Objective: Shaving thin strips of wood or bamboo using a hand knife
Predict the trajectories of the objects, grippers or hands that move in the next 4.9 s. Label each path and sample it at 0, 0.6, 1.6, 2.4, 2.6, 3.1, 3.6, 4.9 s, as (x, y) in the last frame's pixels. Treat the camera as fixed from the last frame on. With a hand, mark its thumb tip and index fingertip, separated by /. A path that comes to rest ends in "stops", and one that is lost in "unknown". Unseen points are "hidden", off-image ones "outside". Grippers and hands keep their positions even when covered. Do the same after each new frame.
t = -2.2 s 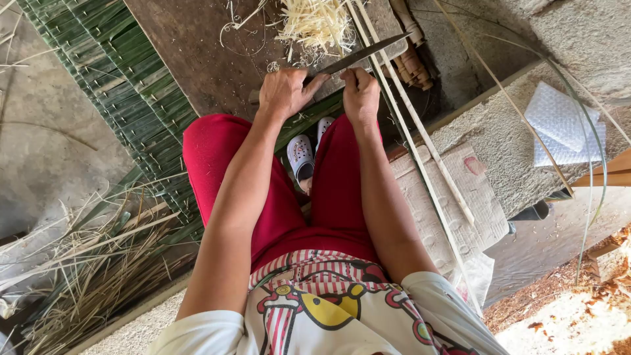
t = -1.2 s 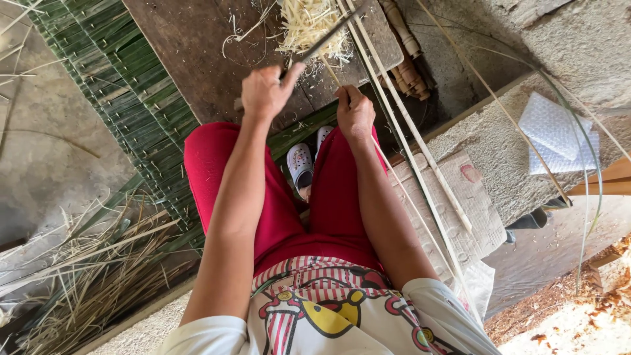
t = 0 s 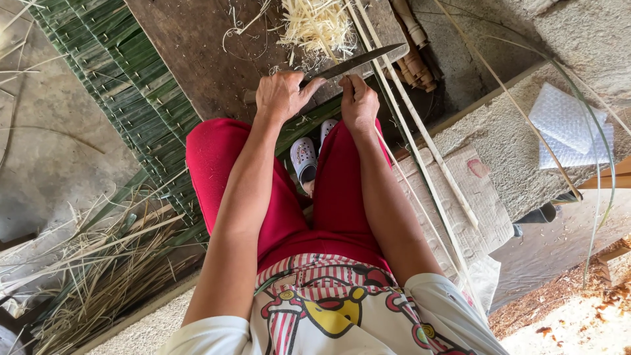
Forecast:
long hand knife: (337, 70) (339, 71) (295, 31) (296, 33) (316, 48) (337, 57) (333, 58) (318, 49)
left hand: (323, 78)/(296, 94) (326, 83)/(294, 97) (291, 50)/(293, 75) (306, 53)/(308, 55) (315, 60)/(304, 83) (325, 72)/(299, 91) (323, 68)/(295, 88) (309, 62)/(292, 85)
right hand: (346, 81)/(339, 83) (347, 84)/(342, 86) (347, 87)/(341, 88) (344, 102)/(338, 107) (354, 87)/(351, 88) (356, 84)/(355, 89) (354, 86)/(354, 90) (353, 86)/(352, 94)

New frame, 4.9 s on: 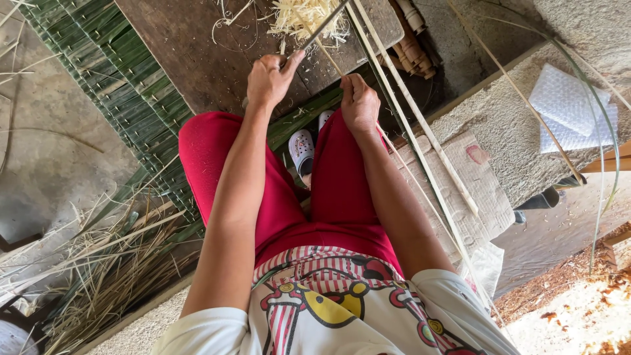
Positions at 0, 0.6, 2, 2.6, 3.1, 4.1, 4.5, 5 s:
long hand knife: (309, 41) (321, 54) (319, 55) (325, 54) (302, 39) (324, 53) (289, 27) (326, 56)
left hand: (300, 55)/(284, 80) (311, 65)/(292, 90) (311, 66)/(287, 87) (312, 68)/(286, 88) (293, 52)/(281, 77) (312, 66)/(284, 85) (280, 42)/(263, 69) (311, 70)/(281, 87)

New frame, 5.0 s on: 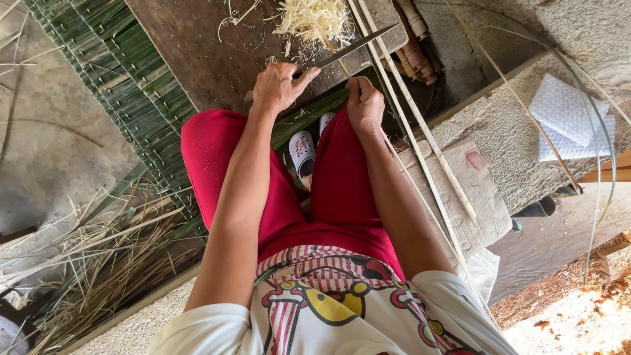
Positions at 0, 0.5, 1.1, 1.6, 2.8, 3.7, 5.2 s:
long hand knife: (333, 58) (302, 41) (288, 32) (292, 33) (316, 60) (299, 41) (311, 51)
left hand: (318, 71)/(288, 87) (297, 52)/(278, 75) (285, 43)/(272, 70) (286, 44)/(274, 73) (308, 68)/(286, 87) (291, 53)/(276, 77) (300, 75)/(285, 93)

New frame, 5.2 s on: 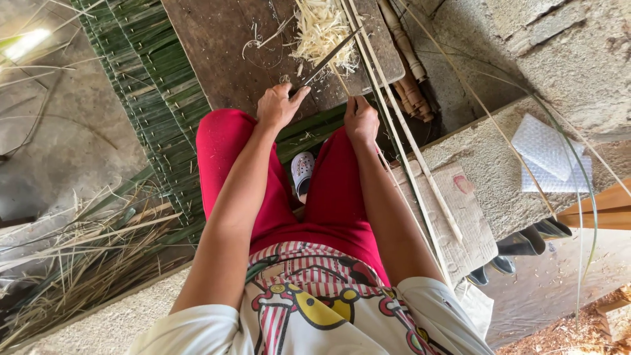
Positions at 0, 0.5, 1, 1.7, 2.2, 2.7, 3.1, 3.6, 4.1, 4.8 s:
long hand knife: (317, 69) (319, 76) (301, 45) (300, 28) (271, 25) (294, 24) (288, 26) (246, 26) (266, 27) (325, 39)
thin bamboo strip: (385, 163) (386, 165) (386, 162) (374, 151) (389, 136) (376, 141) (389, 135) (386, 130) (388, 117) (365, 127)
left hand: (306, 88)/(291, 102) (308, 92)/(296, 101) (306, 67)/(303, 84) (310, 53)/(312, 55) (295, 34)/(288, 28) (311, 42)/(313, 47) (304, 43)/(306, 46) (263, 27)/(272, 38) (280, 30)/(283, 32) (333, 62)/(332, 66)
right hand: (352, 100)/(350, 103) (351, 101)/(350, 104) (353, 100)/(352, 104) (348, 112)/(345, 112) (372, 105)/(375, 102) (354, 117)/(356, 110) (363, 103)/(365, 99) (383, 113)/(381, 109) (373, 94)/(367, 97) (351, 87)/(342, 86)

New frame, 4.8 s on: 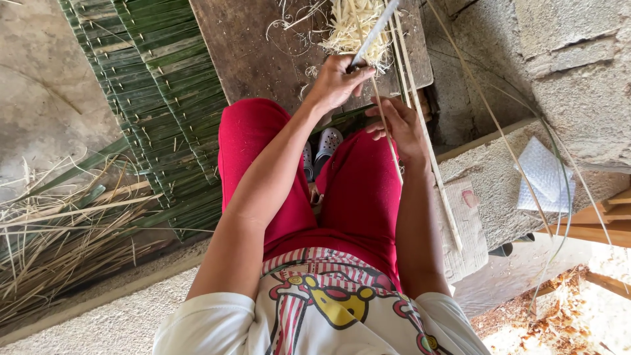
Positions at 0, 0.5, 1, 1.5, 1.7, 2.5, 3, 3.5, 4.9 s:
long hand knife: (367, 44) (379, 54) (376, 76) (372, 76) (369, 78) (354, 41) (369, 80) (365, 80) (360, 79)
thin bamboo strip: (391, 148) (406, 159) (401, 164) (403, 168) (404, 170) (404, 175) stops
left hand: (371, 72)/(369, 76) (366, 71)/(350, 79) (363, 85)/(344, 92) (361, 87)/(341, 93) (359, 89)/(339, 97) (344, 53)/(328, 72) (358, 86)/(340, 98) (357, 81)/(337, 96) (349, 84)/(327, 94)
right hand: (385, 103)/(373, 98) (394, 110)/(387, 110) (389, 103)/(388, 110) (387, 105)/(386, 111) (387, 105)/(385, 111) (391, 111)/(387, 121) (387, 109)/(383, 117) (385, 109)/(381, 119) (384, 111)/(382, 127)

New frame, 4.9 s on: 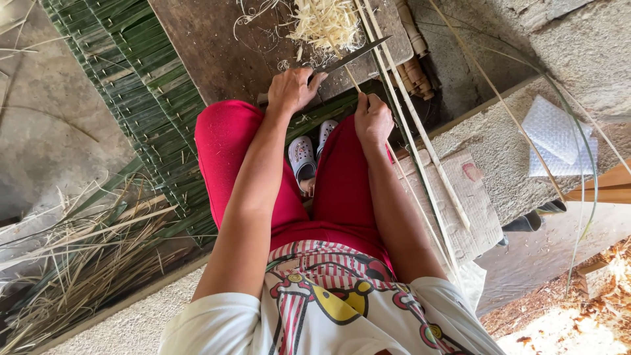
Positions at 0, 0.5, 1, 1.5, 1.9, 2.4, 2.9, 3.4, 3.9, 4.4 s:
long hand knife: (333, 66) (332, 52) (337, 63) (331, 64) (311, 47) (335, 52) (306, 34) (278, 21) (284, 26) (346, 68)
left hand: (323, 74)/(304, 87) (320, 64)/(300, 82) (326, 71)/(305, 88) (323, 72)/(303, 87) (308, 54)/(295, 76) (320, 65)/(298, 80) (317, 46)/(298, 20) (290, 22)/(293, 36) (293, 33)/(265, 3) (334, 78)/(310, 92)
right hand: (363, 95)/(364, 110) (363, 93)/(365, 110) (365, 93)/(363, 104) (363, 95)/(363, 108) (367, 95)/(366, 116) (367, 95)/(363, 106) (361, 98)/(359, 107) (359, 99)/(358, 107) (364, 93)/(363, 96) (367, 91)/(366, 93)

